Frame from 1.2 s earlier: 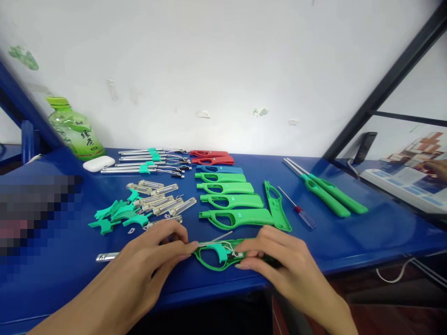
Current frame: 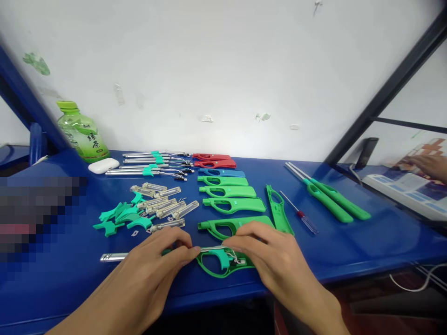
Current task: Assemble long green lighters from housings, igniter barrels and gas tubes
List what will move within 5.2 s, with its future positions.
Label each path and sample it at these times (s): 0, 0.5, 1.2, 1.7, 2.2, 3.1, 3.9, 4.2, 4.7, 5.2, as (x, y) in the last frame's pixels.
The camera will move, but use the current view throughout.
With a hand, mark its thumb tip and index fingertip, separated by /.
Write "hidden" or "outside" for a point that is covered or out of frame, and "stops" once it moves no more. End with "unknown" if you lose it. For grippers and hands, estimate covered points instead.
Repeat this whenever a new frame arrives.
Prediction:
clear gas tube: (170, 224) (170, 224) (170, 224) (170, 224) (170, 224) (230, 211) (234, 212) (237, 211) (236, 215) (237, 217)
small metal clip: hidden hidden hidden hidden (172, 234) (172, 234) (175, 215) (191, 212) (225, 205) (227, 205)
left hand: (180, 252)/(203, 256) (179, 253)/(201, 257) (176, 255)/(203, 257) (187, 254)/(205, 246) (155, 224)/(162, 221) (182, 217)/(178, 213) (181, 212)/(183, 223) (210, 207)/(212, 229) (215, 204)/(221, 212) (214, 202)/(222, 205)
right hand: (242, 241)/(222, 245) (247, 244)/(224, 250) (246, 244)/(225, 251) (241, 247)/(225, 246) (244, 233)/(230, 232) (234, 215)/(224, 209) (243, 214)/(227, 197) (246, 214)/(228, 205) (247, 218)/(230, 205) (245, 221)/(229, 205)

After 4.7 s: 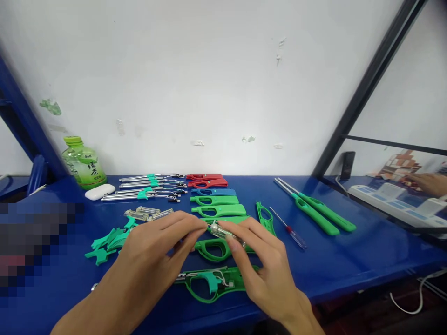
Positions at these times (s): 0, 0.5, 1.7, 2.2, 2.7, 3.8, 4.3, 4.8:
metal igniter barrel with teal collar: (180, 276) (180, 276) (180, 276) (180, 276) (141, 281) stops
clear gas tube: (226, 234) (226, 236) (220, 247) (251, 222) (248, 254) (243, 262) stops
left hand: (200, 226)/(207, 233) (200, 224)/(207, 226) (185, 225)/(201, 233) (209, 232)/(220, 235) (218, 259)/(219, 278) (215, 256)/(218, 277) (214, 255)/(218, 276) (210, 256)/(214, 276)
right hand: (231, 237)/(215, 226) (230, 240)/(215, 226) (218, 264)/(212, 225) (252, 226)/(239, 220) (244, 247)/(241, 263) (237, 255)/(233, 267) (234, 259)/(230, 267) (234, 259)/(231, 267)

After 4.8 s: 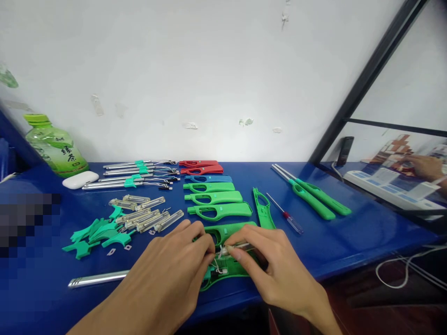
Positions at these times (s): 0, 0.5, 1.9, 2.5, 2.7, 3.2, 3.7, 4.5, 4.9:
green housing half with teal trigger: (224, 270) (224, 269) (223, 271) (224, 271) (223, 271) (223, 269) (222, 270) (213, 284) (214, 283)
metal igniter barrel with teal collar: (126, 275) (129, 275) (133, 277) (133, 277) (133, 277) (132, 277) (130, 276) (95, 284) (76, 288)
clear gas tube: (237, 248) (234, 250) (232, 262) (232, 263) (237, 260) (238, 260) (238, 260) hidden hidden
green housing cover half: (264, 210) (264, 210) (264, 210) (264, 210) (264, 210) (266, 215) (279, 213) (218, 267) (218, 268)
left hand: (204, 245)/(208, 264) (203, 245)/(210, 268) (199, 283)/(214, 262) (199, 283)/(219, 261) (200, 281)/(220, 264) (196, 281)/(219, 264) (200, 283)/(219, 260) unknown
right hand: (229, 247)/(226, 255) (229, 248)/(222, 256) (232, 263)/(225, 262) (231, 262)/(229, 266) (239, 257)/(228, 243) (266, 227)/(256, 222) (294, 220)/(277, 209) (237, 272)/(227, 252) (236, 271)/(222, 252)

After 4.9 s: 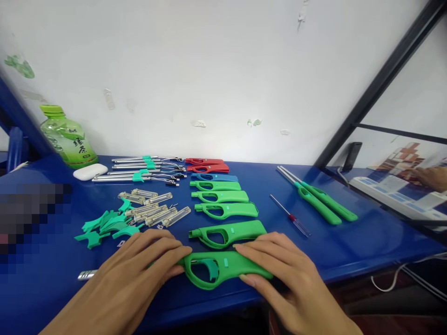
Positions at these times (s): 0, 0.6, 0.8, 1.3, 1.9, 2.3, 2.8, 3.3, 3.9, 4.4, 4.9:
green housing half with teal trigger: (223, 279) (224, 278) (224, 277) (224, 277) (224, 276) (224, 276) (223, 275) (228, 274) (228, 281) (229, 278) (223, 256)
metal igniter barrel with teal collar: (89, 275) (91, 274) (91, 275) (89, 275) (94, 273) (93, 274) (126, 267) (92, 270) (94, 274) (94, 277) (93, 255)
green housing cover half: (226, 265) (225, 267) (225, 267) (225, 267) (225, 267) (224, 267) (224, 268) (229, 268) (230, 274) (230, 271) (223, 264)
left hand: (174, 265)/(186, 252) (179, 264)/(193, 259) (173, 266)/(196, 253) (162, 266)/(188, 256) (158, 264)/(194, 258) (157, 270)/(197, 258) (137, 271)/(157, 267) (160, 276)/(181, 252) (145, 273)/(178, 261) (147, 267)/(186, 258) (148, 257)/(177, 241)
right hand: (244, 269)/(231, 250) (242, 272)/(228, 250) (246, 269)/(230, 251) (248, 269)/(236, 254) (244, 271)/(229, 260) (245, 272)/(232, 261) (242, 276)/(232, 264) (243, 279)/(235, 257) (247, 286)/(230, 256) (244, 284)/(224, 258) (245, 260)/(234, 261)

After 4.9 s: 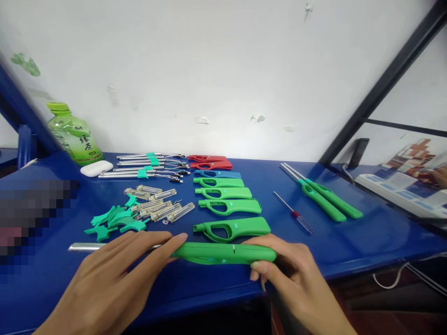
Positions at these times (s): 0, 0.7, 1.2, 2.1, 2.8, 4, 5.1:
green housing half with teal trigger: (226, 250) (219, 266) (229, 277) (220, 267) (213, 270) (212, 261) (222, 261)
metal igniter barrel with teal collar: (101, 248) (91, 267) (97, 273) (95, 266) (132, 263) (101, 258) (138, 253)
green housing cover half: (226, 258) (219, 275) (230, 267) (220, 260) (215, 263) (213, 272) hidden
red-handled screwdriver: (295, 214) (295, 214) (295, 214) (295, 214) (296, 214) (293, 214) (327, 225)
left hand: (154, 250)/(182, 235) (167, 274)/(187, 259) (160, 279)/(196, 261) (157, 267)/(189, 253) (180, 198)/(176, 191) (157, 268)/(171, 254) (229, 230)/(240, 235)
right hand: (249, 254)/(238, 255) (237, 276)/(219, 261) (245, 252)/(228, 252) (228, 268)/(217, 257) (299, 215)/(296, 211) (231, 251)/(222, 254) (334, 209)/(334, 197)

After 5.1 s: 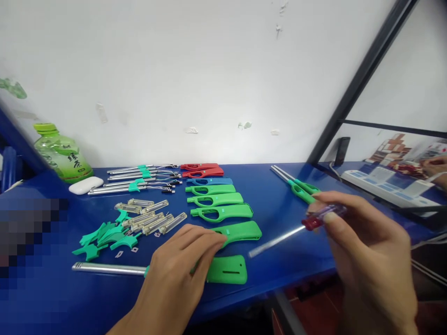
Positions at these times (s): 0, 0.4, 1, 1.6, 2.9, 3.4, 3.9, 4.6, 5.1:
green housing half with teal trigger: (212, 270) (212, 270) (212, 270) (210, 267) (205, 267) (206, 265) (216, 272) (204, 262) (205, 264)
metal igniter barrel with teal collar: (126, 270) (126, 270) (126, 270) (133, 266) (135, 264) (134, 263) (119, 292) (106, 301) (107, 296)
red-handled screwdriver: (307, 224) (273, 219) (279, 233) (278, 234) (262, 229) (261, 238) (258, 239) (243, 230) (237, 230)
left hand: (218, 237)/(229, 241) (220, 232)/(228, 243) (221, 238)/(231, 245) (236, 250)/(254, 230) (236, 251)/(258, 245) (238, 272)/(246, 254) (231, 279)/(241, 259) (217, 261)/(226, 246) (213, 269)/(226, 251)
right hand: (312, 209)/(312, 197) (288, 205)/(286, 184) (294, 226)/(321, 208) (281, 227)/(299, 205) (264, 221)/(264, 192) (254, 238)/(254, 220) (261, 234)/(244, 224) (244, 221)/(234, 210) (234, 227)/(219, 215)

